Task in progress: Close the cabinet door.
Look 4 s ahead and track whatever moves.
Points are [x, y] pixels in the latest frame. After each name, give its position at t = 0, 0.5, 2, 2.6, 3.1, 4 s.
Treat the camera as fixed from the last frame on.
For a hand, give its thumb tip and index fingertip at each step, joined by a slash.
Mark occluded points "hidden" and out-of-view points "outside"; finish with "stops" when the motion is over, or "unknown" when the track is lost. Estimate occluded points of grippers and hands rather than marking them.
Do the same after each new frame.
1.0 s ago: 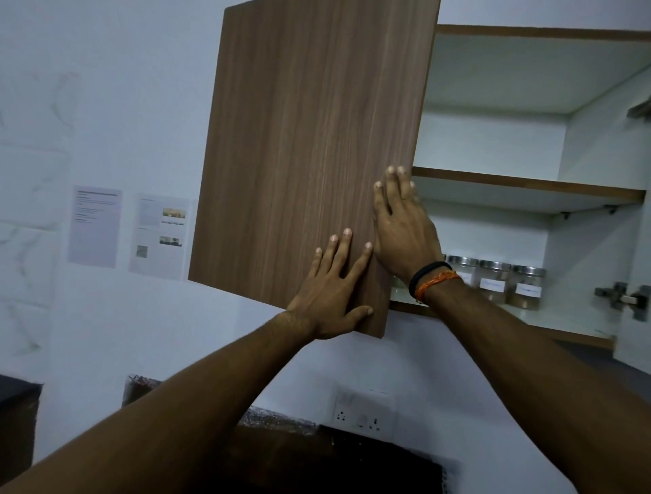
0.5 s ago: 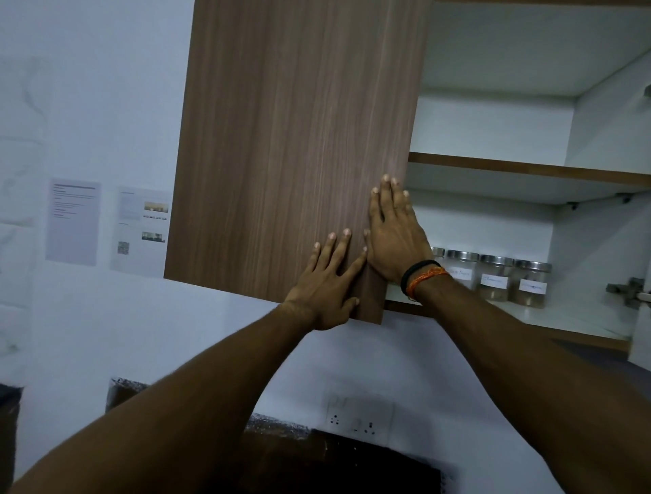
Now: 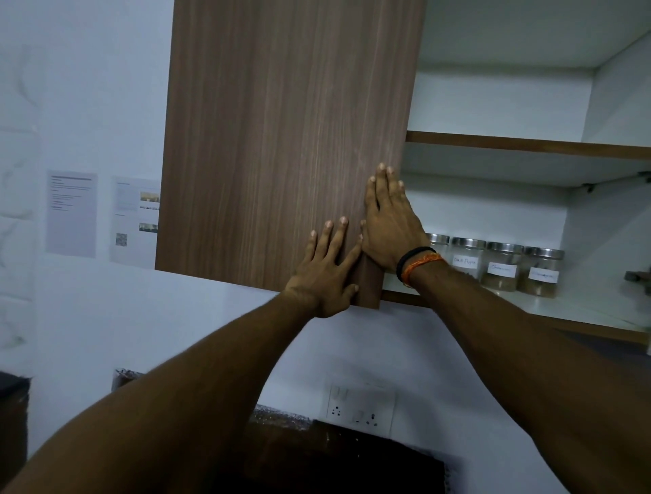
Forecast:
brown wooden cabinet door: [285, 132] [282, 138] hidden hidden hidden [268, 162]
brown wooden cabinet door: outside outside outside outside outside [612, 120]
left hand: [358, 284]/[359, 234] [373, 292]/[376, 234] unknown
right hand: [358, 225]/[376, 177] [401, 225]/[400, 208] unknown

